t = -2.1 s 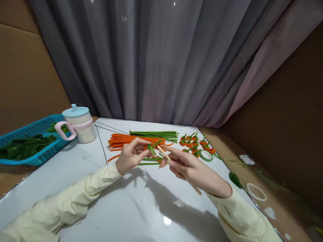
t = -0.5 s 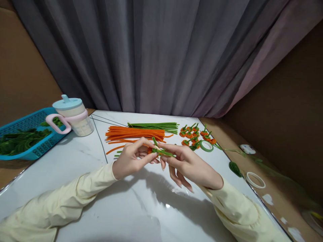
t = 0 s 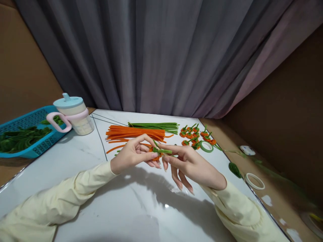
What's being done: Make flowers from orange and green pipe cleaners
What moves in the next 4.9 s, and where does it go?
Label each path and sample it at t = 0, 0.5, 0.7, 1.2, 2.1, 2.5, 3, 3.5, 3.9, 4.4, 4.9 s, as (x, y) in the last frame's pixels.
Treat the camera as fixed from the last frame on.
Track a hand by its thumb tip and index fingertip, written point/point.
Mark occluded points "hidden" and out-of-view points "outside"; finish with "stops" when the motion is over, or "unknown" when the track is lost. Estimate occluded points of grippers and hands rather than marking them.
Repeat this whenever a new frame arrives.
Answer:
orange and green pipe cleaner flower: (156, 152) (157, 150) (155, 152) (152, 156) (155, 154) (155, 152) (157, 152) (159, 173) (161, 193) (161, 197) (163, 193)
thin wooden stick: hidden (166, 151) (164, 153) (162, 155) hidden hidden (172, 159) (172, 168) (181, 175) stops
left hand: (160, 155)/(154, 148) (158, 151)/(159, 145) (156, 154)/(160, 153) (151, 146)/(156, 153) (154, 148)/(158, 151) (156, 148)/(157, 153) (158, 151)/(161, 147) (160, 168)/(161, 167) (163, 188)/(166, 187) (166, 193)/(166, 191) (167, 190)/(165, 185)
right hand: (161, 157)/(152, 148) (162, 156)/(152, 153) (164, 159)/(154, 159) (169, 163)/(153, 165) (173, 163)/(151, 159) (165, 160)/(161, 169) (173, 162)/(166, 143) (174, 171)/(169, 168) (166, 189)/(163, 189) (169, 190)/(166, 195) (173, 187)/(169, 193)

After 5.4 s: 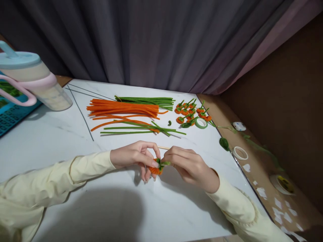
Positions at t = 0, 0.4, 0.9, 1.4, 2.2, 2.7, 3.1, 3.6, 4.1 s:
orange and green pipe cleaner flower: (157, 167) (156, 166) (156, 162) (156, 169) (158, 170) (157, 168) (157, 174) (156, 176) (157, 171)
left hand: (161, 165)/(158, 159) (159, 163)/(156, 157) (157, 159)/(157, 155) (158, 166)/(159, 159) (162, 171)/(158, 163) (162, 166)/(160, 161) (165, 173)/(161, 172) (161, 173)/(157, 166) (161, 168)/(157, 164)
right hand: (173, 159)/(163, 166) (167, 157)/(164, 163) (170, 164)/(167, 168) (173, 164)/(165, 169) (168, 169)/(170, 181) (172, 170)/(167, 166) (164, 168)/(174, 180) (177, 174)/(169, 182) (177, 159)/(170, 161)

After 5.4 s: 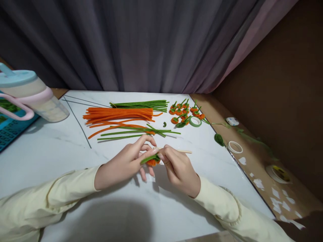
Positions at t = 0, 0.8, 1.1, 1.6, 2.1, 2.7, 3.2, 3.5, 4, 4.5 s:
orange and green pipe cleaner flower: (153, 160) (157, 151) (153, 149) (151, 156) (150, 151) (153, 158) (153, 162) (153, 164) (152, 160) (154, 166)
left hand: (159, 149)/(156, 149) (157, 144)/(161, 145) (154, 152)/(161, 144) (149, 158)/(156, 151) (153, 157)/(150, 148) (154, 158)/(151, 153) (157, 154)/(155, 152) (158, 156)/(154, 159) (155, 153)/(153, 158) (152, 160)/(153, 166)
right hand: (163, 156)/(160, 164) (161, 143)/(165, 144) (158, 144)/(164, 146) (153, 151)/(156, 155) (157, 149)/(156, 150) (156, 155)/(157, 156) (156, 156)/(157, 159) (158, 157)/(159, 162) (154, 159)/(160, 163) (165, 168)/(163, 174)

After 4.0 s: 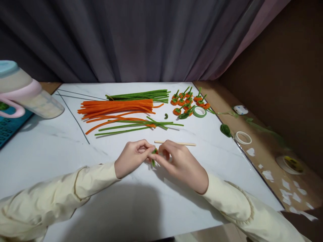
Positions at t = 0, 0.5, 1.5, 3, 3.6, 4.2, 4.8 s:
orange and green pipe cleaner flower: (153, 155) (155, 160) (153, 152) (152, 158) (152, 157) (154, 164) (152, 157)
left hand: (156, 148)/(154, 152) (154, 155)/(154, 161) (156, 146)/(154, 147) (156, 149)/(154, 153) (157, 149)/(154, 153) (161, 158)/(155, 158) (159, 152)/(153, 155)
right hand: (155, 153)/(162, 158) (167, 163)/(166, 169) (157, 154)/(159, 156) (156, 162)/(161, 161) (157, 163)/(158, 164) (158, 166)/(158, 172) (161, 160)/(158, 159)

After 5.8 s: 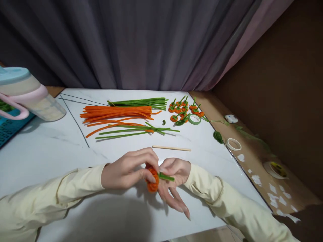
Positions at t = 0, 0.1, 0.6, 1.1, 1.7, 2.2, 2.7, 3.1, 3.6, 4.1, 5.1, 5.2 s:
orange and green pipe cleaner flower: (154, 179) (156, 189) (158, 207) (155, 179) (150, 172) (149, 172) (155, 158) (154, 161) (153, 156) (153, 156) (135, 165) (136, 162)
left hand: (156, 172)/(158, 177) (154, 181)/(162, 188) (157, 196)/(165, 209) (156, 170)/(155, 175) (157, 164)/(153, 165) (157, 163)/(152, 167) (159, 177)/(158, 154) (154, 172)/(162, 153) (150, 162)/(160, 149) (147, 160)/(156, 152) (134, 158)/(136, 164) (131, 158)/(134, 154)
right hand: (150, 171)/(157, 195) (163, 179)/(160, 202) (177, 204)/(169, 212) (165, 179)/(172, 189) (152, 187)/(158, 188) (158, 175)/(163, 185) (153, 159)/(156, 170) (158, 163)/(158, 171) (152, 162)/(154, 174) (146, 162)/(150, 171) (134, 169)/(136, 172) (136, 161)/(140, 168)

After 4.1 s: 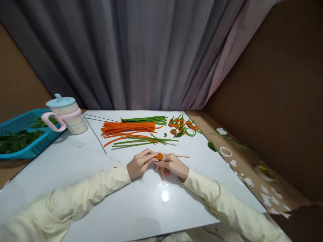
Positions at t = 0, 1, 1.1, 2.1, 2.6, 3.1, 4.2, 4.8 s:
orange and green pipe cleaner flower: (159, 157) (146, 163) (147, 162) (146, 160) (146, 162) (146, 167) (147, 165) (149, 163)
left hand: (155, 159)/(161, 154) (146, 157)/(145, 165) (143, 158)/(144, 157) (144, 164)/(142, 153) (145, 164)/(141, 160) (146, 169)/(145, 168) (149, 159)/(142, 169) (149, 160)/(145, 166)
right hand: (154, 161)/(157, 171) (146, 163)/(147, 170) (147, 159)/(149, 167) (147, 159)/(150, 169) (152, 159)/(149, 160) (151, 165)/(151, 168) (156, 164)/(152, 166) (153, 161)/(152, 163)

